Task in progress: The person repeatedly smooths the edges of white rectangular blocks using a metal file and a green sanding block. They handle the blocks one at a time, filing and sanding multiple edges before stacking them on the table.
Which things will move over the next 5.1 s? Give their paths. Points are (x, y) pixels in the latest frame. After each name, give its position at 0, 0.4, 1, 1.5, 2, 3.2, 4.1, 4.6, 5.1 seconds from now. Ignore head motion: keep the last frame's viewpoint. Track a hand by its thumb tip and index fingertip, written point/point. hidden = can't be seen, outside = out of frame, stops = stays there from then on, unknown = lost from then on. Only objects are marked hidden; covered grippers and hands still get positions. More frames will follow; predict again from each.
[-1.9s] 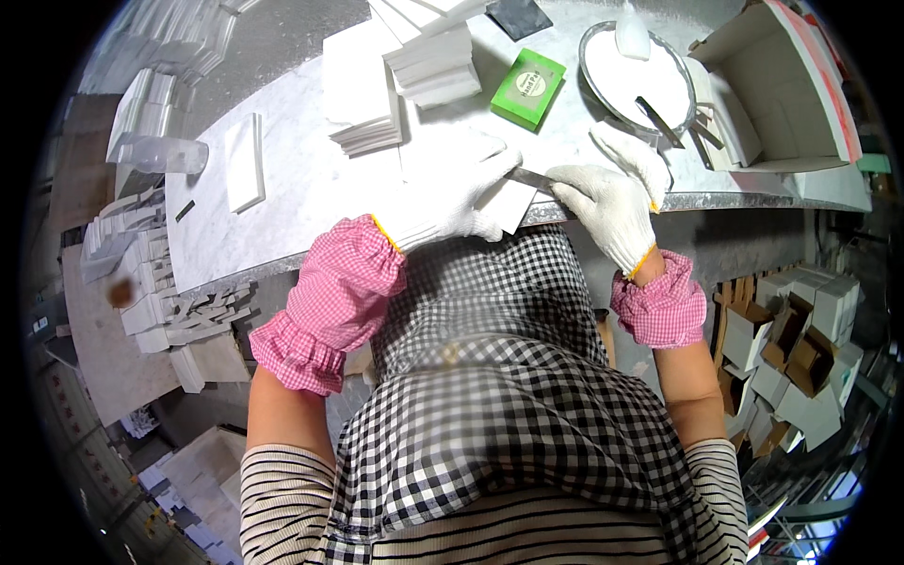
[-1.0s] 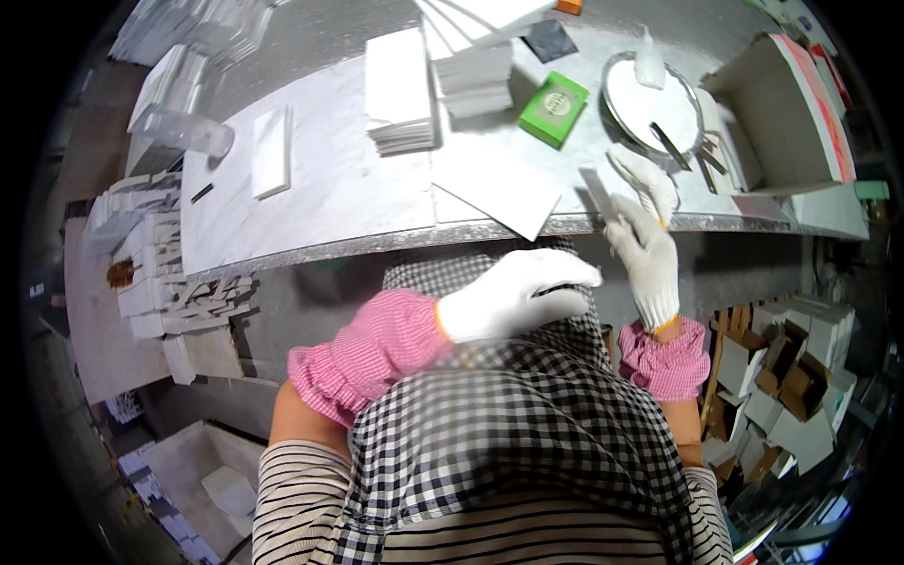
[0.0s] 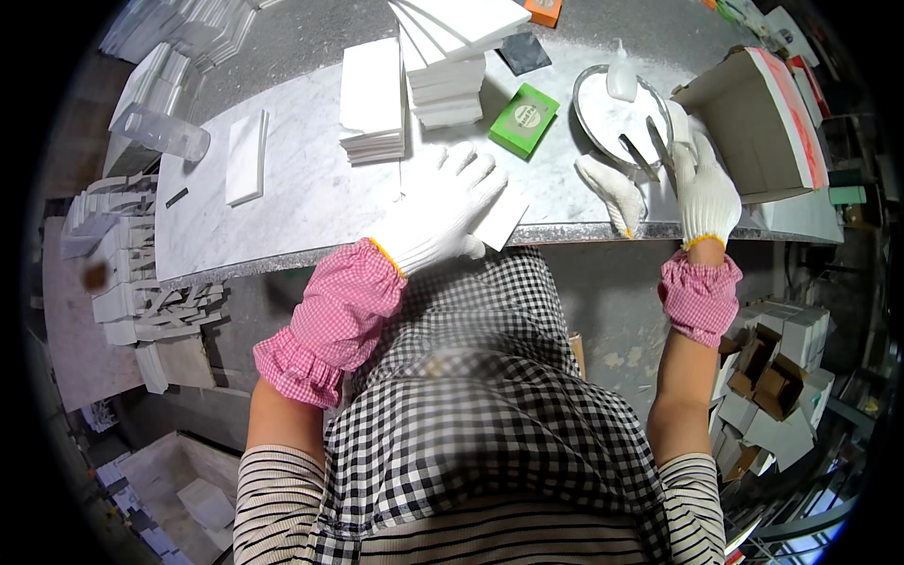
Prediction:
white rectangular marble tile: (469, 201) (469, 198) (459, 207) (461, 205) (459, 205) (458, 201) (455, 215) stops
flat metal file: (637, 155) (637, 153) (591, 176) (520, 198) (519, 199) (516, 200) (520, 196) stops
left hand: (474, 249)/(498, 177) (469, 251)/(499, 184) (474, 261)/(493, 183) (478, 261)/(502, 177) (482, 263)/(502, 180) (484, 264)/(495, 183) (493, 265)/(477, 182) (498, 258)/(478, 181) (496, 258)/(482, 182)
right hand: (674, 145)/(691, 137) (643, 164)/(655, 157) (618, 187)/(619, 184) (540, 213)/(538, 204) (539, 214)/(537, 208) (530, 214)/(532, 211) (516, 225)/(518, 222) (516, 228)/(520, 220) (519, 219)/(520, 225)

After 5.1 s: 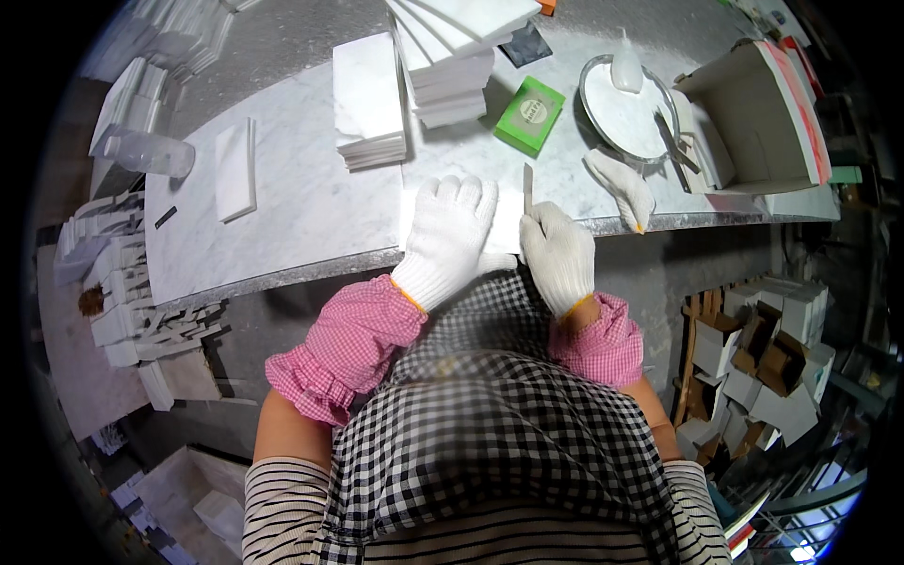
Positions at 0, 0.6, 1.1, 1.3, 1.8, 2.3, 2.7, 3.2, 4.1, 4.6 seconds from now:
white rectangular marble tile: (463, 220) (462, 220) (461, 219) (462, 219) (462, 219) (463, 219) (464, 216) (481, 247) (394, 238) (409, 338)
flat metal file: (528, 192) (529, 202) (523, 193) (528, 195) (529, 213) (527, 204) (540, 197) (508, 176) (493, 208) (435, 236)
left hand: (506, 259)/(488, 181) (506, 259)/(487, 182) (504, 260)/(489, 182) (503, 260)/(488, 183) (503, 258)/(487, 184) (505, 260)/(490, 183) (495, 250)/(488, 179) (494, 282)/(488, 200) (422, 279)/(395, 195) (397, 323)/(433, 266)
right hand: (528, 218)/(529, 223) (527, 230)/(524, 236) (524, 210)/(533, 216) (528, 217)/(531, 227) (530, 242)/(528, 246) (526, 230)/(528, 234) (545, 223)/(545, 224) (537, 208)/(523, 214) (524, 229)/(508, 251) (464, 248)/(458, 260)

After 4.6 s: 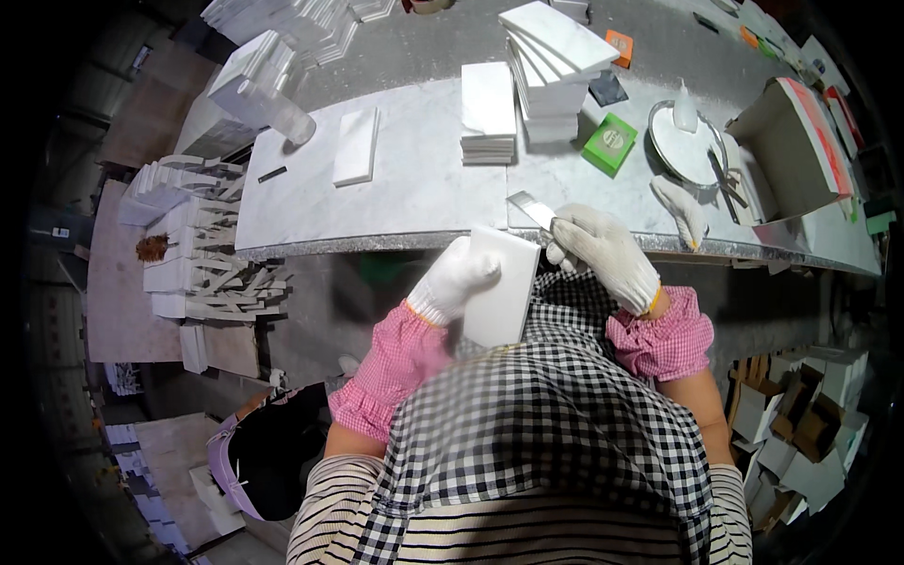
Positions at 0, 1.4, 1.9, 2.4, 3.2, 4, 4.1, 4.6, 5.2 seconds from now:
white rectangular marble tile: (500, 288) (511, 288) (505, 291) (506, 293) (465, 245) (486, 216) (480, 218) (453, 223) (453, 233)
flat metal file: (534, 210) (557, 210) (523, 225) (522, 225) (566, 198) (593, 180) stops
left hand: (499, 259)/(527, 239) (508, 254)/(538, 248) (495, 252)/(528, 243) (499, 253)/(529, 245) (461, 211)/(463, 200) (513, 231)/(451, 185) (508, 230)/(451, 185) (492, 242)/(421, 186) (479, 252)/(424, 199)
right hand: (556, 224)/(547, 238) (580, 220)/(569, 246) (544, 235)/(533, 242) (540, 243)/(531, 248) (582, 207)/(586, 205) (491, 264)/(508, 266) (486, 287)/(506, 279) (576, 140)/(609, 116) (601, 147)/(612, 121)

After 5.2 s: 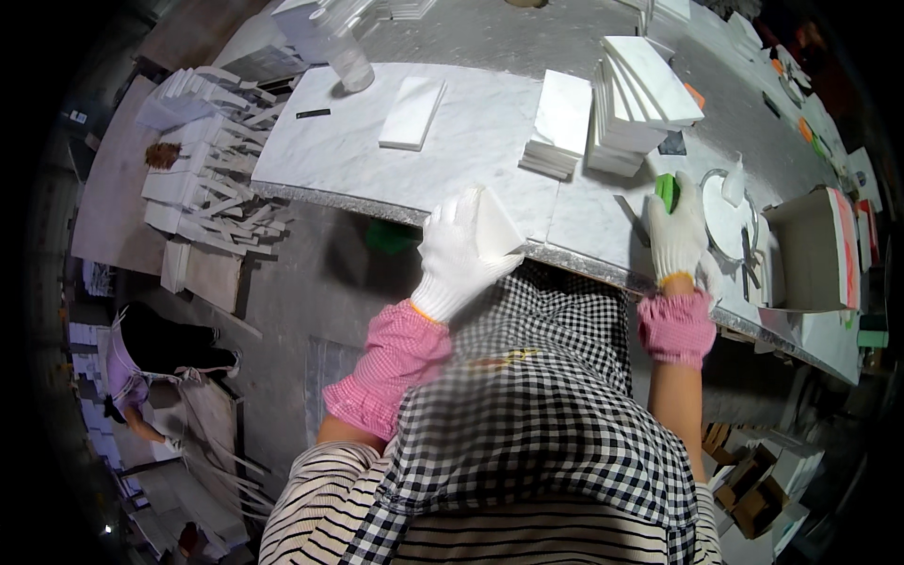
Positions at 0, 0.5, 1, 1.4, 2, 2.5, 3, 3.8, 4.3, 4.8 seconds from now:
white rectangular marble tile: (493, 230) (509, 269) (512, 273) (510, 274) (504, 273) (500, 270) (502, 268) (520, 269) (497, 289) (491, 272)
green sanding block: (665, 194) (561, 237) (566, 241) (564, 243) (556, 241) (553, 253) (556, 262) (588, 231) (519, 264) (488, 273)
left hand: (512, 256)/(476, 187) (546, 294)/(542, 235) (544, 303)/(544, 244) (544, 302)/(543, 242) (537, 304)/(536, 237) (535, 300)/(533, 233) (534, 299)/(528, 232) (547, 305)/(538, 230) (505, 227)/(531, 235) (504, 239)/(517, 223)
right hand: (655, 194)/(672, 173) (560, 228)/(565, 193) (567, 234)/(573, 202) (562, 239)/(569, 207) (556, 235)/(563, 202) (551, 250)/(563, 214) (552, 260)/(564, 222) (591, 219)/(593, 195) (517, 283)/(511, 260) (485, 300)/(483, 277)

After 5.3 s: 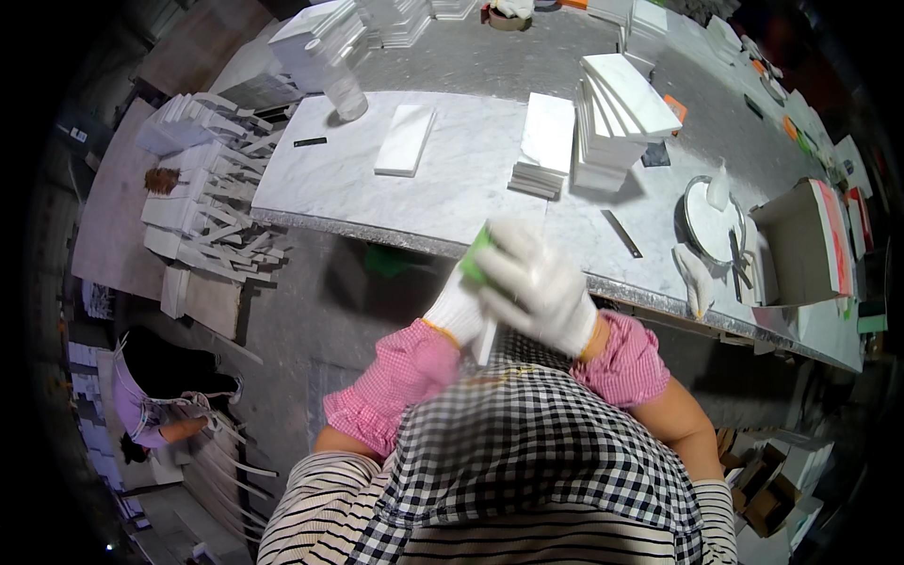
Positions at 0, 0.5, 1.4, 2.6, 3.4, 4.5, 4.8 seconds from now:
white rectangular marble tile: (487, 314) (482, 321) (484, 313) (455, 222) (470, 222) (506, 275) (511, 284)
green sanding block: (484, 257) (474, 295) (526, 257) (659, 201) stops
left hand: (498, 265)/(511, 254) (508, 278)/(523, 274) (501, 287)/(523, 276) (414, 185)/(439, 181) (429, 196)/(446, 184) (520, 305)/(481, 216) (524, 313)/(495, 240)
right hand: (483, 287)/(489, 266) (481, 324)/(471, 294) (525, 254)/(526, 227) (542, 260)/(547, 235) (480, 288)/(485, 260) (531, 292)/(528, 272) (549, 303)/(540, 284)

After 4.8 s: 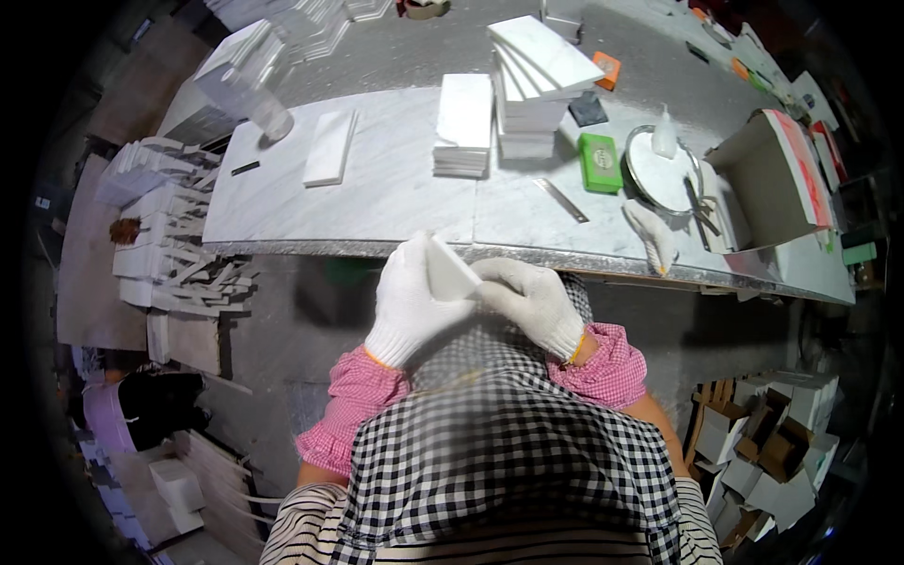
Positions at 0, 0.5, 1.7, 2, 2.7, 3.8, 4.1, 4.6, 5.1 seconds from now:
white rectangular marble tile: (448, 273) (477, 253) hidden hidden hidden (598, 182) (607, 177) (634, 166) (639, 172)
flat metal file: (564, 199) (565, 219) hidden hidden hidden (658, 195) (658, 194) (673, 193) (671, 202)
left hand: (469, 300)/(426, 231) (501, 287)/(463, 219) (681, 246)/(679, 234) (682, 214)/(680, 182) (690, 227)/(679, 155) (617, 218)/(592, 156) (629, 213)/(600, 154) (642, 196)/(625, 145) (647, 203)/(625, 152)
right hand: (487, 285)/(478, 267) (573, 239)/(580, 231) (663, 215)/(666, 207) (641, 207)/(644, 199) (691, 215)/(693, 208) (674, 202)/(670, 208) (675, 202)/(667, 208) (687, 210)/(675, 213) (685, 157)/(691, 155)

